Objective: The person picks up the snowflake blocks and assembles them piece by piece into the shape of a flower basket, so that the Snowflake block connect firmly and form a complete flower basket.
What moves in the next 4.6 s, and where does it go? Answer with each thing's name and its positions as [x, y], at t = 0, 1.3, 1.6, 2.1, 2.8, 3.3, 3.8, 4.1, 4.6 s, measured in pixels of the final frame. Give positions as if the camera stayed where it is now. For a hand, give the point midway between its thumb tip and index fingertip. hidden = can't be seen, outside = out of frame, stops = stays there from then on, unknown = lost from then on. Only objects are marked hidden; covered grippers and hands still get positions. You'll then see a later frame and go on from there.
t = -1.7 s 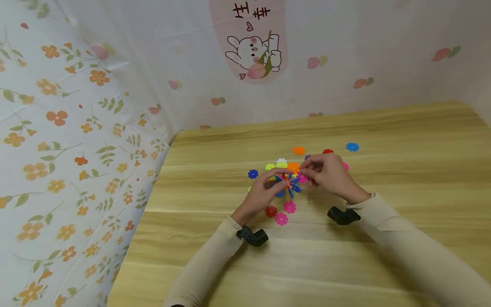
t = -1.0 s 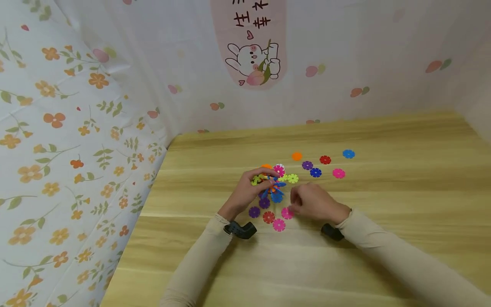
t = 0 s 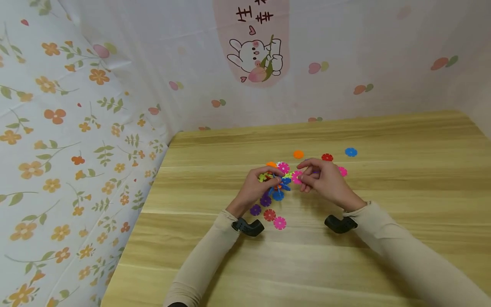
pink snowflake block: [283, 168] [290, 176] [287, 170] [274, 158] [272, 160] [276, 160] [279, 161] [280, 160] [275, 163]
pink snowflake block: [298, 177] [298, 187] [295, 179] [283, 163] [281, 163] [286, 164] [289, 163] [290, 163] [285, 164]
pink snowflake block: [280, 223] [280, 223] [280, 223] [278, 224] [288, 192] [292, 174] [295, 174] [295, 175] [295, 170]
left hand: [286, 178] [293, 183] [287, 179] [279, 168] [278, 170] [282, 172] [287, 173] [289, 171] [291, 175]
right hand: [301, 175] [298, 177] [298, 171] [283, 224] [291, 191] [297, 173] [300, 174] [302, 173] [299, 166]

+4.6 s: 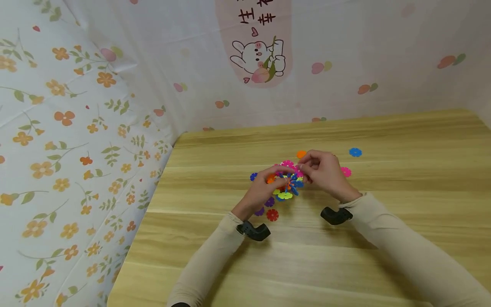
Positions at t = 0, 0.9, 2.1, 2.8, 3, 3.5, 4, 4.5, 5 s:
multicolored snowflake block assembly: [287, 182] [280, 182] [283, 180] [266, 169] [267, 170] [270, 169] [280, 171] [283, 172] [286, 173]
pink snowflake block: [278, 163] [270, 168] [273, 167] [249, 161] [252, 161] hidden hidden hidden hidden
pink snowflake block: [288, 165] [280, 166] [282, 163] [258, 154] [259, 156] [260, 156] [270, 158] [274, 158] [278, 158]
pink snowflake block: [298, 171] [292, 171] [294, 168] [270, 154] [272, 155] [273, 154] [283, 156] [286, 156] [289, 157]
pink snowflake block: [346, 172] [343, 171] [301, 181] [278, 161] [280, 162] [281, 160] [292, 163] [295, 162] [298, 162]
light blue snowflake block: [281, 196] [281, 196] [281, 196] [279, 192] [279, 193] [290, 195] [300, 173] [299, 173] [303, 173]
left hand: [294, 175] [288, 178] [293, 175] [268, 164] [270, 166] [274, 166] [285, 168] [291, 170] [287, 166]
right hand: [301, 166] [347, 173] [306, 171] [284, 197] [282, 194] [292, 198] [303, 173] [303, 176] [305, 170]

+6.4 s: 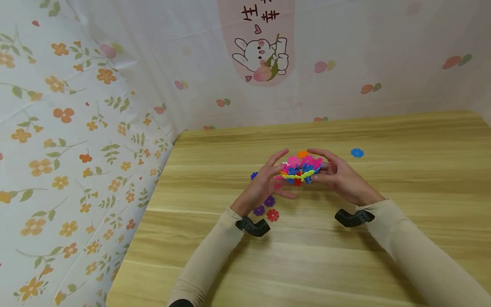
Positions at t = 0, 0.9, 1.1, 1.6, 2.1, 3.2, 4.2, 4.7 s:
multicolored snowflake block assembly: [300, 169] [300, 179] [301, 182] [296, 182] [285, 182] [287, 180] [288, 181] [275, 176]
light blue snowflake block: hidden hidden [299, 194] [291, 195] [285, 194] [288, 194] [290, 196] [278, 190]
dark blue snowflake block: [323, 171] [323, 171] [323, 171] [323, 171] [323, 171] [323, 174] [306, 176] [290, 168]
left hand: [289, 157] [308, 170] [305, 170] [298, 173] [286, 174] [291, 170] [295, 172] [278, 166]
right hand: [311, 163] [302, 176] [304, 177] [305, 177] [313, 173] [324, 172] [309, 174] [310, 163]

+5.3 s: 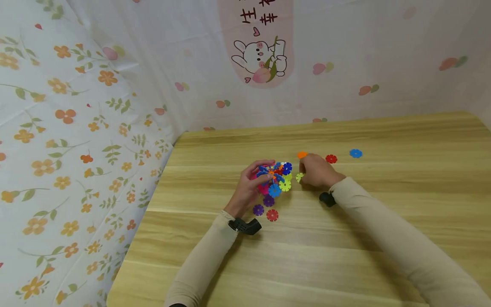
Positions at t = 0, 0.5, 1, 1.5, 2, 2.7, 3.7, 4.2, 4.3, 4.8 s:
multicolored snowflake block assembly: [273, 178] [274, 173] [278, 173] [283, 176] [293, 184] [290, 184] [288, 179] [288, 182] [288, 182] [260, 158]
light blue snowflake block: [275, 191] [281, 185] [286, 185] [290, 188] [307, 187] [303, 186] hidden hidden hidden hidden
dark blue snowflake block: [286, 169] [287, 160] [290, 161] [294, 164] [291, 164] [288, 165] [284, 161] [282, 164] [283, 164] [250, 141]
yellow-green snowflake block: [300, 177] [300, 172] [294, 172] [295, 173] [302, 170] [300, 169] [295, 164] [294, 167] [294, 166] [262, 141]
purple snowflake block: hidden hidden hidden hidden hidden [313, 166] [304, 171] [303, 175] [301, 173] [270, 146]
left hand: [275, 171] [279, 165] [284, 167] [288, 168] [295, 176] [289, 178] [288, 175] [289, 179] [288, 177] [256, 152]
right hand: [305, 179] [304, 170] [300, 170] [302, 172] [303, 164] [317, 166] [309, 171] [307, 176] [306, 175] [280, 190]

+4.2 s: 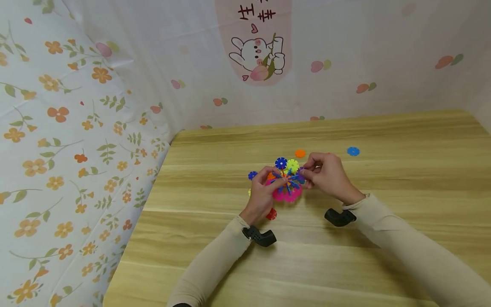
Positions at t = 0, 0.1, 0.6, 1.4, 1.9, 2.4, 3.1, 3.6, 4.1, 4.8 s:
multicolored snowflake block assembly: [286, 181] [286, 180] [258, 157] [275, 161] [283, 163] [283, 164] [289, 163] [294, 172] [269, 163] [274, 160]
dark blue snowflake block: [281, 163] [281, 163] [249, 139] [266, 145] [276, 147] [275, 150] [277, 149] [274, 170] [252, 162] [255, 158]
yellow-green snowflake block: [292, 165] [292, 165] [260, 139] [278, 144] [288, 148] [286, 150] [288, 146] [280, 159] [257, 150] [262, 145]
purple snowflake block: [302, 173] [300, 171] [268, 144] [287, 149] [297, 154] [296, 154] [300, 148] [290, 155] [267, 146] [273, 142]
purple snowflake block: [268, 200] [268, 200] [268, 200] [295, 175] [299, 164] [299, 166] [304, 159] [300, 158] [278, 147] [284, 145]
left hand: [287, 177] [287, 176] [254, 151] [272, 155] [284, 159] [285, 161] [288, 160] [294, 172] [271, 159] [274, 154]
right hand: [305, 174] [305, 173] [279, 188] [299, 175] [305, 163] [305, 164] [311, 155] [304, 154] [294, 179] [274, 215]

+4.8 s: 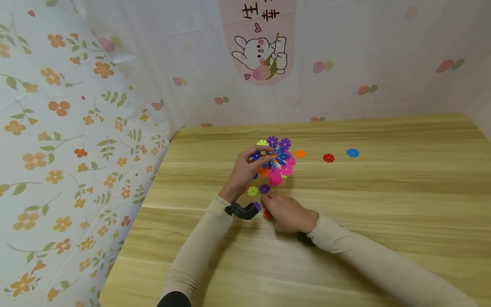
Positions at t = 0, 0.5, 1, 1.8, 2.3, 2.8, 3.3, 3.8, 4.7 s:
multicolored snowflake block assembly: [274, 159] [276, 161] [278, 164] [283, 168] [270, 164] [274, 166] [268, 164] [264, 153] [278, 160]
dark blue snowflake block: [255, 157] [258, 158] [259, 162] [267, 165] [252, 163] [257, 164] [251, 162] [245, 153] [261, 158]
yellow-green snowflake block: [262, 144] [264, 146] [268, 149] [273, 153] [258, 150] [262, 151] [257, 150] [250, 140] [264, 145]
purple snowflake block: [273, 142] [275, 143] [278, 148] [284, 152] [267, 149] [272, 150] [266, 147] [260, 137] [273, 142]
purple snowflake block: [285, 144] [287, 146] [290, 150] [295, 156] [279, 151] [283, 153] [277, 151] [272, 138] [285, 144]
red snowflake block: [267, 215] [277, 216] [297, 172] [300, 168] [285, 160] [289, 164] [283, 159] [278, 146] [293, 151]
purple snowflake block: [265, 188] [265, 188] [265, 188] [265, 188] [265, 188] [265, 188] [265, 188] [264, 188] [297, 161]
left hand: [274, 153] [277, 155] [280, 159] [286, 164] [271, 160] [275, 162] [268, 160] [262, 147] [276, 152]
right hand: [273, 214] [283, 220] [300, 171] [304, 161] [294, 164] [294, 165] [294, 167] [268, 190] [300, 159]

